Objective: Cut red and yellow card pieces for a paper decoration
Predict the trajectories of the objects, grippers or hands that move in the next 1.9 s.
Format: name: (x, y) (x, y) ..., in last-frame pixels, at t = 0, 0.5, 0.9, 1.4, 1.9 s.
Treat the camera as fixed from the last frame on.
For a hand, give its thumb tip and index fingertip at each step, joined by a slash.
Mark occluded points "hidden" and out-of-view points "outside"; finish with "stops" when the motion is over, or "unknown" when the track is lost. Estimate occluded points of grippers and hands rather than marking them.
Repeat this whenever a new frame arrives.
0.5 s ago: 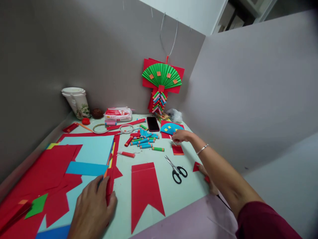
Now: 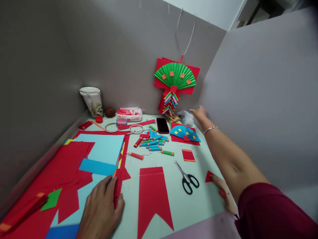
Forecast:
stack of colored card sheets: (84, 173) (84, 173) (71, 192) (73, 187) (76, 187)
left hand: (118, 192)/(117, 178) (117, 194)/(116, 179) (107, 196)/(111, 181) (114, 200)/(111, 181) (91, 201)/(95, 181)
right hand: (190, 110)/(192, 109) (122, 164)/(125, 166) (119, 168)/(118, 171) (113, 173)/(112, 177) (121, 170)/(120, 174)

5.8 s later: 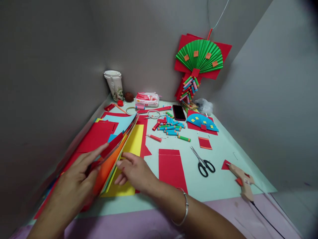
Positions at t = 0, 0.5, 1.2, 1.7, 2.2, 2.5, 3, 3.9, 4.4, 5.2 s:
left hand: (99, 164)/(105, 147) (97, 166)/(109, 156) (104, 168)/(115, 159) (123, 168)/(121, 161) (115, 166)/(117, 160) (106, 165)/(113, 155) (111, 167)/(115, 165) (103, 165)/(105, 164) (101, 165)/(103, 163) (105, 166)/(106, 165)
right hand: (117, 164)/(118, 154) (132, 171)/(126, 169) (133, 168)/(133, 171) (129, 165)/(131, 168) (130, 164)/(133, 170) (132, 165)/(134, 170) (122, 162)/(126, 167) (139, 162)/(139, 164) (136, 168)/(135, 170) (131, 171)/(138, 174)

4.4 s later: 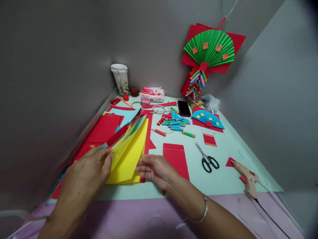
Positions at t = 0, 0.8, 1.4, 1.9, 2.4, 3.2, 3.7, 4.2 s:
stack of colored card sheets: (118, 143) (118, 144) (114, 140) (116, 143) (113, 139) (114, 139) (114, 139) (116, 142)
left hand: (109, 153)/(110, 153) (112, 155)/(113, 154) (119, 159)/(120, 157) (111, 153)/(115, 153) unknown
right hand: (141, 158)/(140, 160) (136, 161)/(143, 164) (135, 163)/(142, 168) (139, 164)/(141, 166) (130, 147)/(128, 150) (127, 149)/(128, 149) (134, 156)/(129, 152) (134, 157)/(130, 153)

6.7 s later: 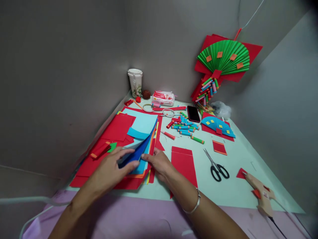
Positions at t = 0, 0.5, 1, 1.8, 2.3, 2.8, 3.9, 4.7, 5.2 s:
left hand: (137, 162)/(136, 151) (119, 149)/(121, 149) (114, 147)/(115, 147) (124, 148)/(125, 150) unknown
right hand: (140, 156)/(142, 150) (147, 158)/(149, 156) (148, 154)/(148, 153) (146, 157)/(147, 155) (148, 158)/(145, 153) (141, 155)/(141, 148) (147, 146)/(149, 140) (150, 152)/(148, 148) (148, 157)/(145, 158)

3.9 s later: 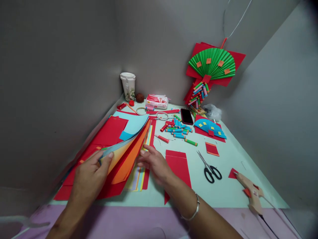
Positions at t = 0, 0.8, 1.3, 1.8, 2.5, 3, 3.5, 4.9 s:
stack of colored card sheets: (119, 149) (118, 144) (115, 147) (112, 147) (108, 146) hidden hidden (111, 146)
pale yellow card sheet: hidden (126, 163) (126, 163) (123, 160) (123, 157) (125, 158) (126, 158) (129, 157)
left hand: (112, 154)/(111, 158) (108, 159)/(109, 151) (101, 158)/(103, 150) unknown
right hand: (141, 152)/(143, 145) (144, 158)/(142, 153) (142, 163)/(138, 165) (136, 161)/(135, 168) (133, 159)/(137, 167) (134, 161)/(138, 163) (135, 163)/(137, 163) (134, 165)/(133, 164)

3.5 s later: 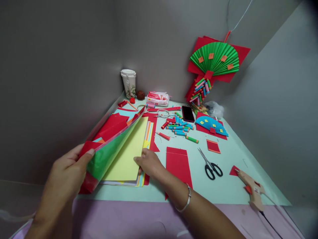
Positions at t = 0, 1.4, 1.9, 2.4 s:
pale yellow card sheet: (126, 154) (129, 153) (154, 152) (164, 154)
right hand: (135, 159)/(137, 159) (135, 161)/(134, 160) (176, 163)/(171, 162) (185, 170)/(179, 172)

